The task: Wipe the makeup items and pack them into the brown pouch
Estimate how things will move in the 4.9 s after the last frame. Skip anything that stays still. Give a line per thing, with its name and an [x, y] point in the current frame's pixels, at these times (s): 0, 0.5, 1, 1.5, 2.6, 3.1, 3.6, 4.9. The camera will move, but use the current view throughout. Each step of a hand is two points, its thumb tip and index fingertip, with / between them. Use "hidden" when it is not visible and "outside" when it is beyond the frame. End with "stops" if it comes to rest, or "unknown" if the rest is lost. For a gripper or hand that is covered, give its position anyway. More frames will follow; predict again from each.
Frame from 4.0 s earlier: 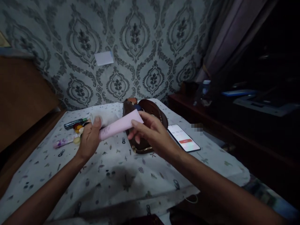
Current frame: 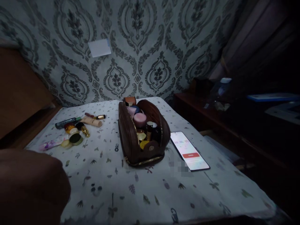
white wipe cloth: hidden hidden [101, 112] [122, 136] [121, 136] [87, 140] [65, 143] [56, 144]
white and purple tube with pink cap: [51, 145] [51, 145] [51, 145] [51, 145] [51, 145] [51, 145] [51, 145] [56, 140]

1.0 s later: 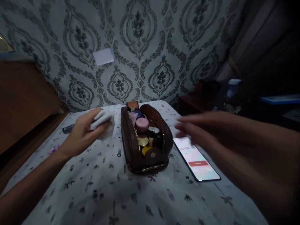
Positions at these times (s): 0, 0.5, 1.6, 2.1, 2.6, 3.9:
white wipe cloth: [102, 119] [123, 142] [122, 142] [90, 145] [70, 147] [62, 148]
white and purple tube with pink cap: [53, 150] [53, 150] [53, 150] [53, 150] [53, 150] [63, 144]
left hand: [107, 123]/[109, 124] [120, 141]/[132, 134] [118, 140]/[131, 133] [102, 149]/[112, 141] [67, 151]/[75, 143] [59, 152]/[62, 145]

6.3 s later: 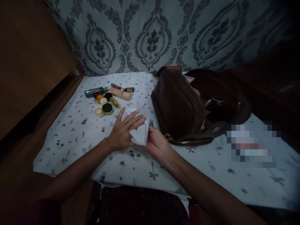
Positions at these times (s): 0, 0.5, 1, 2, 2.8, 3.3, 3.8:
white wipe cloth: [139, 130] [127, 117] [142, 127] [144, 129] [135, 121] [129, 121] hidden
white and purple tube with pink cap: hidden [138, 129] [147, 134] [145, 114] [147, 115] [145, 115] [138, 123]
left hand: [144, 142]/[147, 120] [131, 121]/[133, 105] [142, 132]/[149, 117] [144, 137]/[152, 124] [142, 133]/[142, 124] [130, 117]/[134, 114] unknown
right hand: [139, 116]/[135, 113] [136, 122]/[135, 120] [139, 117]/[137, 115] [143, 114]/[142, 110] [145, 114]/[147, 108] [140, 116]/[144, 115] [141, 128]/[134, 125]

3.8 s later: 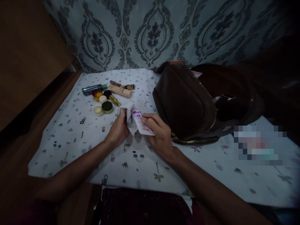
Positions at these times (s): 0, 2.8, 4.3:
white and purple tube with pink cap: [142, 122] [227, 124] [273, 100]
right hand: [144, 128]/[137, 124] [291, 155]/[247, 148] outside

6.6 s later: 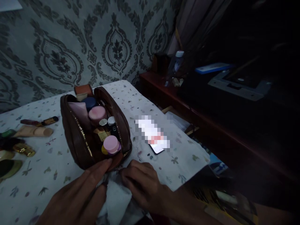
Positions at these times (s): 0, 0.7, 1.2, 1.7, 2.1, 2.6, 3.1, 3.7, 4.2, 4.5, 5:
white wipe cloth: [115, 199] hidden hidden hidden [17, 201] outside outside outside outside [30, 183] outside
red jar with gold lid: outside outside outside outside outside outside outside outside [38, 177] [54, 175] [38, 186]
right hand: [125, 177]/[120, 181] [125, 180]/[120, 182] [120, 182]/[116, 183] outside/[91, 219] [40, 203]/[38, 204] [29, 190]/[34, 185] [27, 194]/[33, 191] [24, 197]/[25, 176] [22, 199]/[37, 174] [45, 191]/[41, 183] [25, 206]/[36, 184]

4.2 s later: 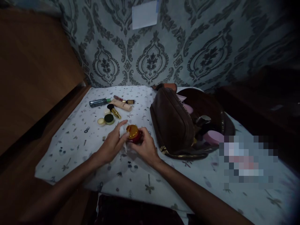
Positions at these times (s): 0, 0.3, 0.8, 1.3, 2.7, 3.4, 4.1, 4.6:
white wipe cloth: [124, 134] [135, 135] [122, 130] [125, 132] hidden [124, 145] [120, 140] [123, 139]
red jar with gold lid: [134, 134] [139, 139] [132, 139] [133, 134] [127, 139] [128, 137] [127, 136] [131, 134]
left hand: [128, 132]/[128, 122] [136, 145]/[139, 131] [127, 124]/[130, 129] [131, 132]/[127, 121] unknown
right hand: [128, 141]/[134, 132] [135, 145]/[137, 139] [127, 146]/[132, 137] [128, 142]/[130, 138] [124, 146]/[129, 135] [139, 135]/[131, 138] [127, 145]/[129, 131] [126, 143]/[130, 133]

